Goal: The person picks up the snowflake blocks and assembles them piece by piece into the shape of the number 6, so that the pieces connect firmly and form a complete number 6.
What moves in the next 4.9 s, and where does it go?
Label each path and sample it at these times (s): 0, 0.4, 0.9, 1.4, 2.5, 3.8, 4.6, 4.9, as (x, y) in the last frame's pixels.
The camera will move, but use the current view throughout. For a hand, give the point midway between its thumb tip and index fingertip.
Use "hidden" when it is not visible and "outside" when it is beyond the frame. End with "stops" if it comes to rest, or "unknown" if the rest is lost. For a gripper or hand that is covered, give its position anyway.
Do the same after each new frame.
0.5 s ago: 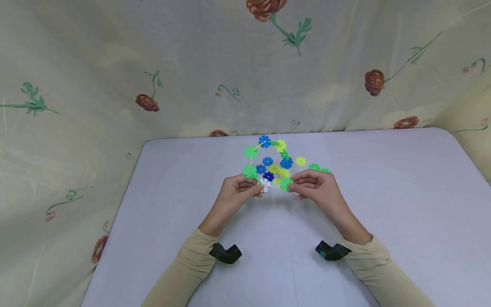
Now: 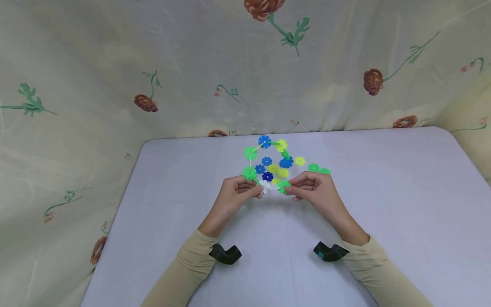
green snowflake block: (284, 187) (281, 186) (279, 181) (283, 185) (282, 183) (280, 186) (269, 193) (268, 193)
yellow snowflake block: (276, 182) (276, 182) hidden hidden (286, 176) (293, 184) (281, 194) (278, 194)
left hand: (267, 187) (266, 185) (263, 183) (265, 185) (265, 184) (264, 183) (259, 176) (258, 175)
right hand: (290, 185) (289, 184) (289, 185) (286, 180) (292, 180) (298, 183) (284, 194) (283, 195)

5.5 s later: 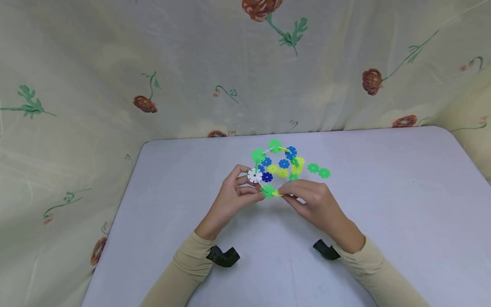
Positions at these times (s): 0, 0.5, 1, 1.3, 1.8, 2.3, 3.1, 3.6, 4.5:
right hand: (283, 194) (281, 195) (280, 194) (279, 196) (278, 197) (279, 197) (278, 201) (277, 197) (308, 170)

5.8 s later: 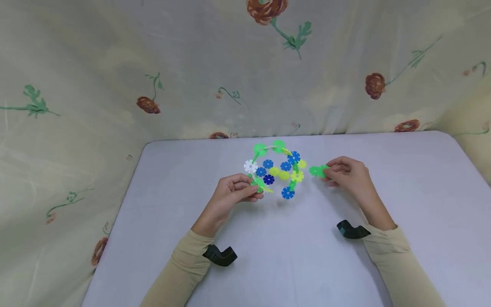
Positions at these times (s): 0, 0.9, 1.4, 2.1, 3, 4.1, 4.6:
multicolored snowflake block assembly: (274, 169) (274, 169) (274, 171) (270, 170) (269, 172) (278, 181) (280, 179)
green snowflake block: (323, 171) (285, 193) (283, 195) (281, 196) (280, 197) (274, 207) (270, 202)
left hand: (261, 185) (264, 188) (265, 190) (264, 190) (264, 194) (266, 193) (270, 199)
right hand: (324, 168) (289, 188) (287, 193) (285, 194) (284, 197) (281, 200) (277, 196)

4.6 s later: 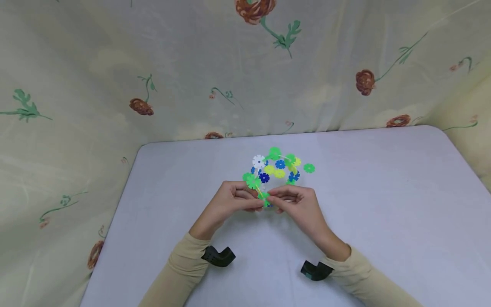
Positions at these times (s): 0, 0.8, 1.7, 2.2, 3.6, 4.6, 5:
multicolored snowflake block assembly: (274, 177) (270, 174) (270, 174) (267, 174) (273, 175) (261, 161) (261, 159)
green snowflake block: (252, 182) (248, 175) (247, 174) (246, 173) (249, 177) (241, 173) (239, 173)
yellow snowflake block: (259, 190) (253, 184) (252, 184) (251, 182) (254, 187) (250, 180) (248, 180)
green snowflake block: (264, 200) (259, 192) (258, 191) (257, 191) (260, 196) (259, 184) (258, 183)
green snowflake block: (309, 168) (309, 168) (312, 170) (311, 169) (272, 198) (269, 183) (268, 183)
left hand: (265, 197) (262, 191) (260, 191) (259, 189) (263, 194) (261, 186) (260, 185)
right hand: (272, 194) (313, 162) (312, 170) (311, 169) (274, 197) (279, 187) (288, 183)

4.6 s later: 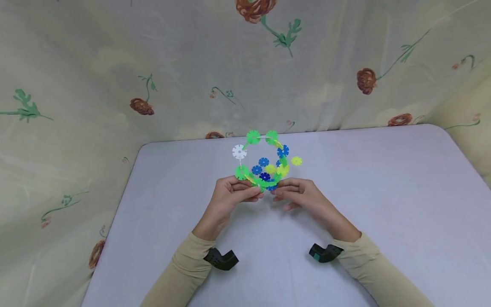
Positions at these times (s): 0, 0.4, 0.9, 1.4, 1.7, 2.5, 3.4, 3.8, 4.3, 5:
multicolored snowflake block assembly: (262, 160) (262, 158) (265, 160) (264, 161) (266, 163) (268, 167) (272, 193) (269, 195) stops
green snowflake block: (242, 172) (240, 173) (243, 174) (243, 175) (244, 177) (246, 179) (251, 202) stops
yellow snowflake block: (251, 179) (249, 179) (252, 181) (251, 182) (252, 183) (253, 186) (257, 209) stops
green snowflake block: (259, 183) (259, 182) (261, 185) (261, 186) (261, 187) (261, 190) (264, 215) stops
green snowflake block: (269, 182) (269, 182) (271, 185) (270, 185) (270, 187) (269, 191) (273, 216) stops
right hand: (279, 187) (289, 183) (288, 184) (287, 185) (285, 187) (284, 194) (289, 178) (291, 185) (292, 186) (303, 170)

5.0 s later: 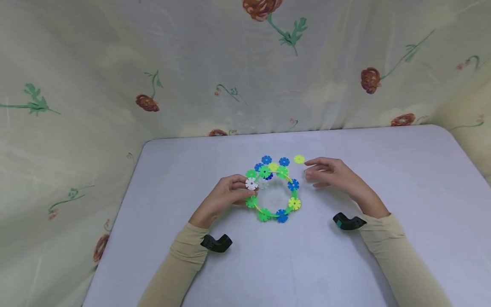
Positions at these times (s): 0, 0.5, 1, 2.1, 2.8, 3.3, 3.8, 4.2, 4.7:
multicolored snowflake block assembly: (273, 194) (277, 200) (276, 199) (277, 195) (279, 197) (279, 198) (277, 199) (277, 200) (272, 208)
green snowflake block: (264, 215) (265, 221) (266, 219) (266, 216) (266, 218) (267, 219) (264, 219) (262, 220) (254, 225)
green snowflake block: (273, 216) (274, 222) (275, 222) (275, 218) (276, 221) (276, 222) (272, 222) (271, 223) (262, 231)
yellow snowflake block: (299, 159) (299, 159) (289, 158) (280, 150) (260, 170) (259, 172) (258, 173) (257, 174) (260, 179)
right hand: (305, 168) (301, 158) (290, 162) (281, 151) (265, 167) (264, 171) (262, 172) (262, 173) (264, 179)

